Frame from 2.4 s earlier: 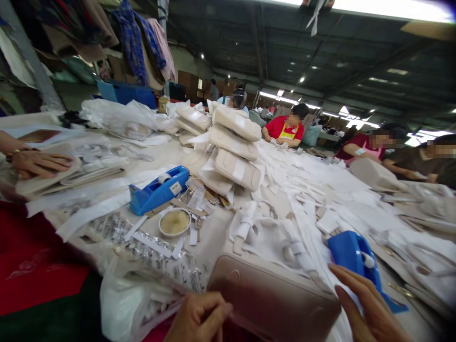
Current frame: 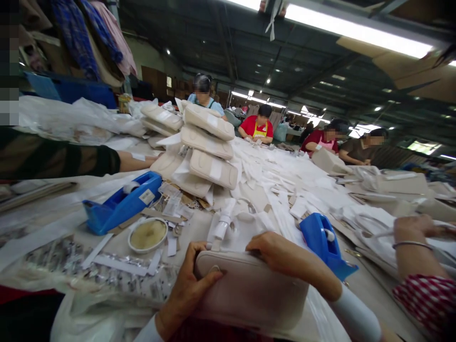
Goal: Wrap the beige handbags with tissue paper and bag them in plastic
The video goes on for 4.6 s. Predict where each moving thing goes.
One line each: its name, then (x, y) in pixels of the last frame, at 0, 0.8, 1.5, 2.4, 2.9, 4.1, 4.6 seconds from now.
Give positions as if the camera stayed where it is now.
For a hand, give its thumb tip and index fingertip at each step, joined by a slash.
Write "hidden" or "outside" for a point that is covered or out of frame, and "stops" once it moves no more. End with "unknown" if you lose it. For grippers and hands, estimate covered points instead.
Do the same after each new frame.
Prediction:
beige handbag with tissue-wrapped handles: (249, 288) (220, 288) (216, 283) (271, 274) (264, 279) (247, 277) (248, 276)
left hand: (218, 269)/(206, 254) (203, 267)/(198, 250) (196, 253)/(202, 237) unknown
right hand: (265, 255)/(249, 263) (236, 280)/(232, 259) (236, 275)/(231, 260) (322, 285)/(297, 284) (296, 286)/(300, 253) (274, 256)/(284, 247) (271, 255)/(275, 256)

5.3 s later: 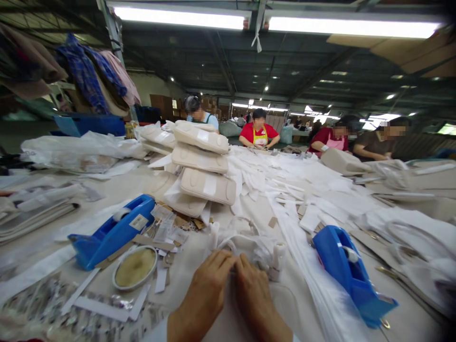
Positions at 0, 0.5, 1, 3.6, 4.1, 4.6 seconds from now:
beige handbag with tissue-wrapped handles: (239, 299) (248, 288) (250, 267) hidden hidden (240, 262)
small brown cardboard piece: hidden hidden hidden hidden (168, 215) (204, 182)
left hand: (222, 275)/(241, 264) (252, 227)/(250, 230) (250, 229)/(252, 233) unknown
right hand: (246, 272)/(233, 269) (249, 275)/(234, 269) (253, 226)/(243, 221) (183, 227)/(179, 223) (173, 209)/(177, 215) (204, 180)/(208, 181)

